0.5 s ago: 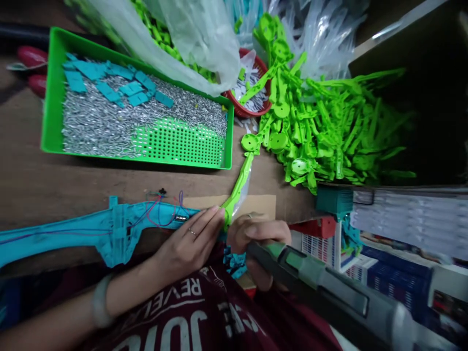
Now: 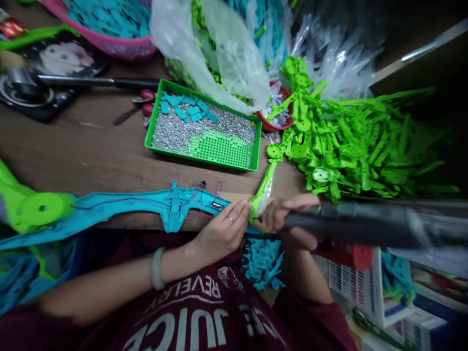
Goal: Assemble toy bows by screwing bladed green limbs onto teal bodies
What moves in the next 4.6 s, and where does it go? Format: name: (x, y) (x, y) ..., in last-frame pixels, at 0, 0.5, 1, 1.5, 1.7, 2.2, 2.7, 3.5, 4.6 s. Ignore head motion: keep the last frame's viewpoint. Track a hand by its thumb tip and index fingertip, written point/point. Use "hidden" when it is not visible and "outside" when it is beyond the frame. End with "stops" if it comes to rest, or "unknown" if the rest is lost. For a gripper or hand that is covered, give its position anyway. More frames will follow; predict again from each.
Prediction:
grey electric screwdriver: (351, 225) (397, 88) stops
left hand: (245, 229)/(252, 215) (175, 206)/(177, 193) (175, 207)/(177, 195) (182, 189)/(182, 191) (171, 195)/(171, 197) (182, 184)/(178, 184) (171, 187)/(176, 181) (189, 190)/(193, 191) (183, 190)/(188, 185)
right hand: (297, 231)/(291, 208) (210, 192)/(206, 195) (196, 187)/(190, 187) (187, 183)/(181, 191) (181, 180)/(180, 187) (189, 187)/(182, 191) (196, 184)/(190, 193) (192, 202)/(190, 197) (180, 198)/(180, 203)

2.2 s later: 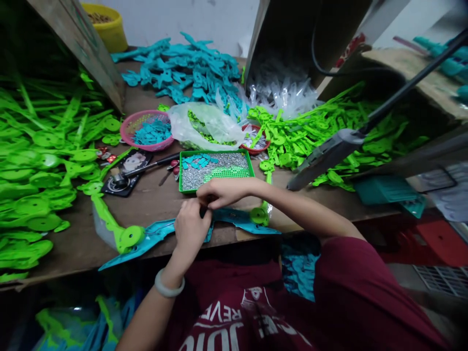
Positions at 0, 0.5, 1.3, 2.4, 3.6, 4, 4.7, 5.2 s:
left hand: (208, 208)/(206, 209) (202, 210)/(204, 207) (213, 210)/(216, 211) (210, 212)/(212, 208) (209, 220)/(211, 220) (208, 220)/(210, 222) (201, 216)/(205, 208) (204, 216)/(205, 211)
right hand: (213, 206)/(209, 209) (217, 202)/(214, 208) (218, 216)/(215, 214) (209, 211)/(210, 214) (215, 210)/(214, 213) (216, 210)/(210, 208) (219, 206)/(211, 210) (209, 203)/(205, 206)

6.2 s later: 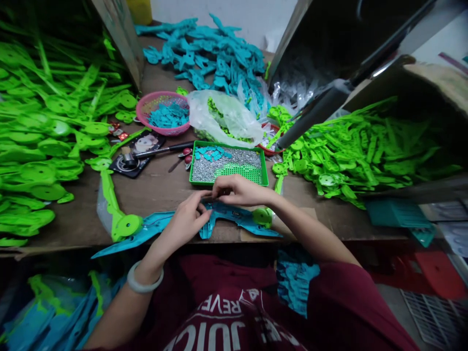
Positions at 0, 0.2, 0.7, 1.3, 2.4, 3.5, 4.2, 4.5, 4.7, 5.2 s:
teal bow body with green limbs: (208, 216) (209, 217) (206, 219) (205, 219) (205, 215) (197, 217) stops
left hand: (212, 208)/(214, 195) (213, 210)/(214, 191) (207, 203)/(218, 196) (216, 208)/(219, 211) (210, 213)/(214, 213) (204, 221)/(206, 220) (206, 217)/(206, 220) (203, 224)/(206, 217) (203, 221)/(205, 220) (203, 230)/(209, 226)
right hand: (222, 199)/(215, 201) (222, 202)/(218, 206) (218, 207)/(220, 215) (227, 212)/(216, 215) (217, 197)/(217, 200) (212, 198)/(207, 203) (212, 198)/(208, 201) (211, 198)/(209, 202) (211, 198)/(212, 204) (211, 201)/(207, 206)

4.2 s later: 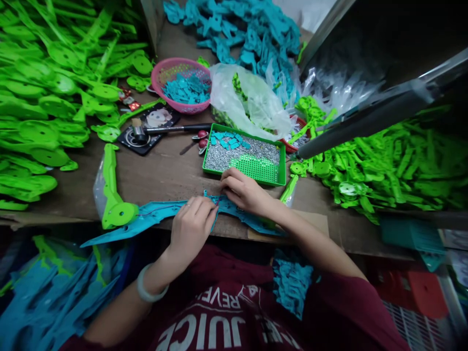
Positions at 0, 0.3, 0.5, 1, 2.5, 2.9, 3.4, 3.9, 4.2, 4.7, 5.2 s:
teal bow body with green limbs: (205, 207) (206, 208) (205, 208) (206, 206) (202, 205) (202, 206) (200, 205) (202, 205) (213, 208) (221, 211) (222, 210)
left hand: (216, 209)/(215, 212) (212, 215)/(216, 208) (212, 213)/(215, 212) (211, 221)/(218, 219) (216, 209)/(220, 208) (212, 209)/(218, 209) (215, 218)/(217, 210) (216, 217)/(215, 215) (227, 220)/(226, 218) (233, 223)/(233, 220) (234, 222)/(233, 218)
right hand: (225, 190)/(220, 193) (224, 190)/(220, 193) (223, 190)/(223, 196) (223, 193)/(218, 197) (225, 204)/(225, 207) (223, 200)/(224, 203) (218, 196)/(216, 199) (214, 198)/(216, 200) (224, 201)/(227, 203) (234, 204)/(233, 206) (238, 204)/(232, 206)

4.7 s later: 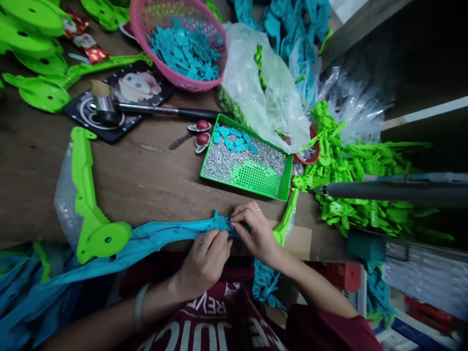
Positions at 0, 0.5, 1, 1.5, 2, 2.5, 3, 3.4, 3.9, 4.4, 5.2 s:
teal bow body with green limbs: (216, 227) (230, 234) (236, 243) (234, 249) (243, 248) (240, 244) (252, 232) (244, 233) (243, 233) (242, 229) (239, 229)
left hand: (229, 242)/(230, 240) (230, 242)/(230, 237) (225, 252)/(227, 241) (224, 256)/(223, 247) (231, 250)/(239, 232) (240, 240)/(238, 230) (245, 243)/(243, 236) (235, 241)/(239, 232) (238, 236)/(238, 228) (241, 231)/(240, 228) (238, 221)/(236, 223)
right hand: (233, 222)/(232, 225) (238, 223)/(230, 222) (241, 254)/(231, 239) (235, 241)/(228, 232) (300, 131)/(280, 122) unknown

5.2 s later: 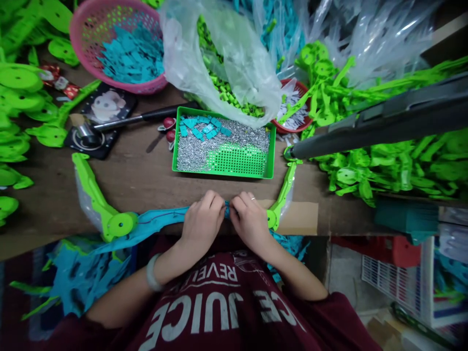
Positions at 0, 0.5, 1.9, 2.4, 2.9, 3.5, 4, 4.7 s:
teal bow body with green limbs: (208, 213) (207, 216) hidden hidden (201, 226) stops
teal bow body cover half: hidden hidden hidden outside (163, 12) (169, 55) (151, 46) (54, 76)
small green plastic piece: hidden hidden hidden (335, 23) (246, 74) (188, 144) (177, 142) (121, 262)
left hand: (222, 205)/(221, 207) (213, 224)/(215, 219) outside outside outside/(223, 63) (175, 57)/(210, 91) (169, 76)/(194, 91) (70, 217)/(131, 155)
right hand: (232, 207)/(230, 211) (240, 81)/(233, 94) unknown

